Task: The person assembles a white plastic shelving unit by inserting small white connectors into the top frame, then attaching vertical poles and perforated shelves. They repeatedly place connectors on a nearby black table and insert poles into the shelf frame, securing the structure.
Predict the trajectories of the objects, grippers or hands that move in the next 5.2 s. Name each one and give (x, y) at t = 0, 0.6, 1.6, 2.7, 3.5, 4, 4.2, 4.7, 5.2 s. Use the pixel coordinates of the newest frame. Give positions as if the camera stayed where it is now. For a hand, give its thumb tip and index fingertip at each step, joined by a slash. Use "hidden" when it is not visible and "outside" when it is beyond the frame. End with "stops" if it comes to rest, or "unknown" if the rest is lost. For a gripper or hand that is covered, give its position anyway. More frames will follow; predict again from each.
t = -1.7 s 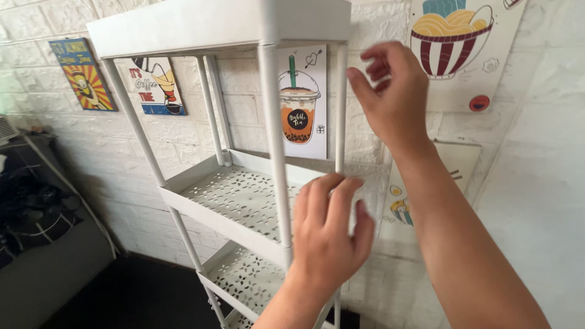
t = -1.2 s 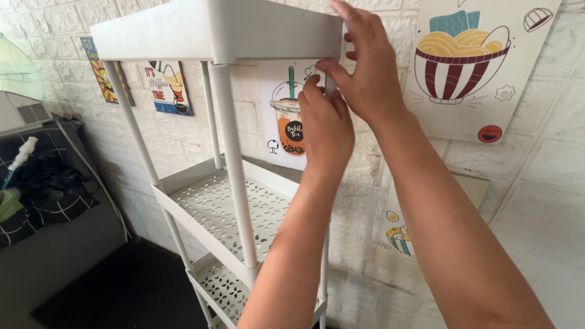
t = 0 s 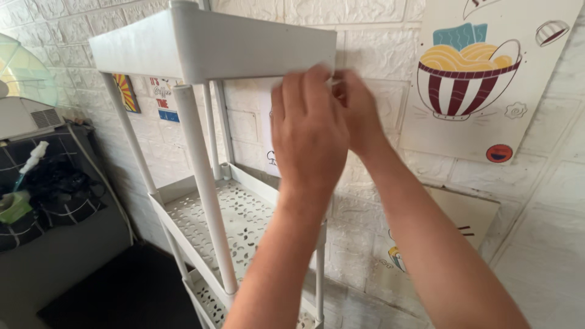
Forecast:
white perforated shelf tray: (212, 48) (210, 49) (215, 53) (212, 58) (200, 55) (193, 53) (195, 63) stops
white plastic shelving unit: (236, 233) (256, 241) (253, 240) (254, 246) (255, 247) (229, 251) (229, 251) (229, 251) (225, 274)
left hand: (327, 96)/(321, 78) (295, 76)/(273, 27) (270, 75)/(246, 29) (270, 82)/(244, 29) unknown
right hand: (314, 90)/(322, 77) (312, 77)/(307, 95) (299, 76)/(295, 99) (297, 82)/(296, 97) (304, 83)/(299, 107) (294, 106)/(323, 51) (295, 121)/(325, 82) (227, 282)/(259, 249) (223, 295)/(252, 275)

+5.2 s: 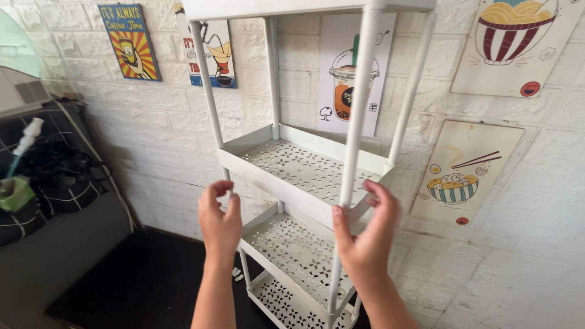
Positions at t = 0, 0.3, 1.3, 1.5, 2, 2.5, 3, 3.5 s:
white perforated shelf tray: (306, 7) (277, 5) outside outside outside outside outside outside
white plastic shelving unit: (306, 206) (294, 196) (295, 206) (290, 202) (259, 192) (224, 179) stops
white plastic pole: (272, 78) (268, 73) (241, 80) (234, 77) (234, 75) (272, 84) (272, 89) (268, 93)
left hand: (234, 193)/(230, 184) (223, 155)/(214, 142) (221, 176)/(231, 172) (222, 184)/(228, 179) (194, 148)/(201, 143) (224, 45)/(228, 39) (224, 17)/(230, 15) (222, 17)/(230, 18)
right hand: (336, 206)/(367, 182) (296, 200)/(304, 182) (334, 200)/(334, 187) (337, 196)/(338, 181) (307, 187)/(306, 173) (158, 65)/(147, 56) (201, 12)/outside (219, 17)/outside

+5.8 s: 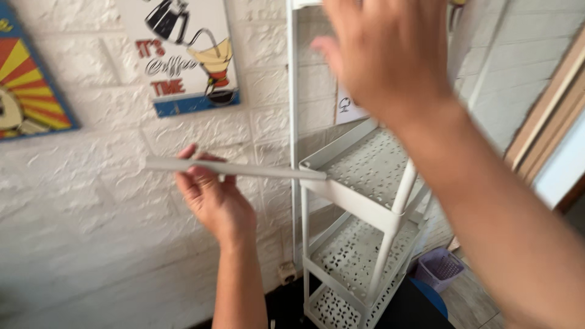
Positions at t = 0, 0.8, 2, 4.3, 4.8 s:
white plastic shelving unit: (366, 206) (366, 206) (366, 206) (366, 206) (386, 214)
white plastic pole: (236, 169) outside outside outside outside
left hand: (193, 170)/(193, 152) outside outside (424, 179)/(426, 167) (362, 263)/(342, 256)
right hand: (303, 70)/(312, 26) outside outside unknown

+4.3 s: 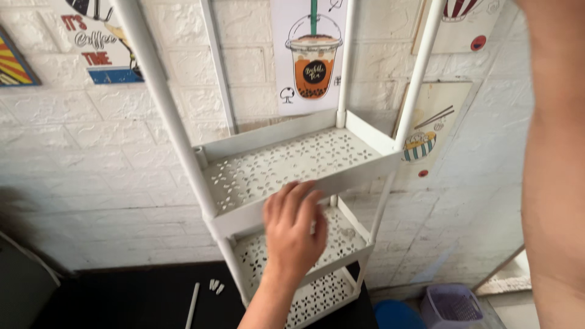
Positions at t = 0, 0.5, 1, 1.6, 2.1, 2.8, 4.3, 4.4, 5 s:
white perforated shelf tray: hidden hidden (393, 252) outside outside outside outside outside outside
white plastic shelving unit: (297, 196) (297, 231) (306, 233) (316, 236) stops
left hand: (316, 207)/(318, 193) (254, 278)/(228, 264) (269, 285)/(263, 277) (255, 262)/(256, 254) outside outside outside outside outside

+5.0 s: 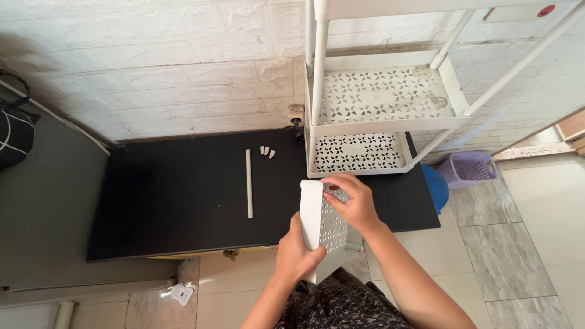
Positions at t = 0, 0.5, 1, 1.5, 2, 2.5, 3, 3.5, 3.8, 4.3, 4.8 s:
white perforated shelf tray: (329, 228) (333, 233) (336, 233) (285, 244) (268, 225) (268, 219) (277, 193) (297, 190) (304, 188) (312, 185) (314, 186)
small round white cap: hidden (331, 193) (328, 185) (301, 189) (285, 168) (278, 160) stops
left hand: (321, 247)/(302, 210) (323, 251)/(305, 213) (319, 247)/(301, 216) (246, 260)/(239, 238) (222, 241)/(220, 223) (222, 232)/(219, 220) (253, 196)/(240, 190) (292, 191)/(269, 182) (303, 191)/(278, 180) (314, 195)/(287, 175) (317, 196)/(292, 176)
right hand: (325, 193)/(325, 180) (332, 196)/(331, 185) (329, 190)/(330, 180) (301, 191)/(302, 186) (281, 165)/(284, 162) (276, 160)/(279, 152) (263, 213)/(261, 204) (295, 234)/(296, 219) (305, 234)/(304, 219) (316, 229)/(311, 217) (316, 230)/(315, 219)

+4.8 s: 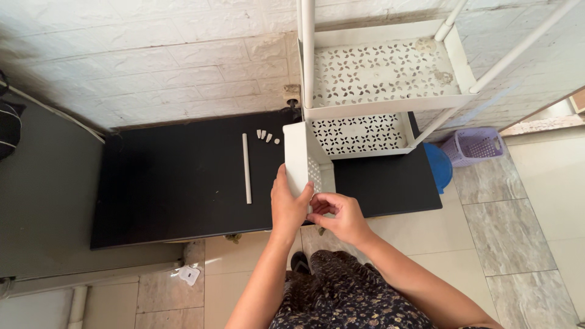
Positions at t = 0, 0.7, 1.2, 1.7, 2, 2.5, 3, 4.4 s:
white perforated shelf tray: (307, 172) (308, 170) (303, 181) (274, 211) (273, 214) (273, 215) (284, 215) (308, 229)
small round white cap: hidden (312, 209) (319, 199) (291, 168) (277, 154) (273, 151) stops
left hand: (310, 183)/(285, 163) (310, 182)/(283, 164) (291, 197)/(269, 177) (228, 228)/(221, 215) (223, 228)/(219, 217) (223, 231)/(220, 220) (231, 229)/(230, 214) (306, 199)/(308, 174)
right hand: (310, 217)/(309, 206) (313, 213)/(312, 201) (319, 205)/(316, 195) (287, 167)/(286, 162) (268, 150)/(271, 145) (263, 150)/(267, 149) (326, 188)/(335, 172) (335, 181)/(339, 169)

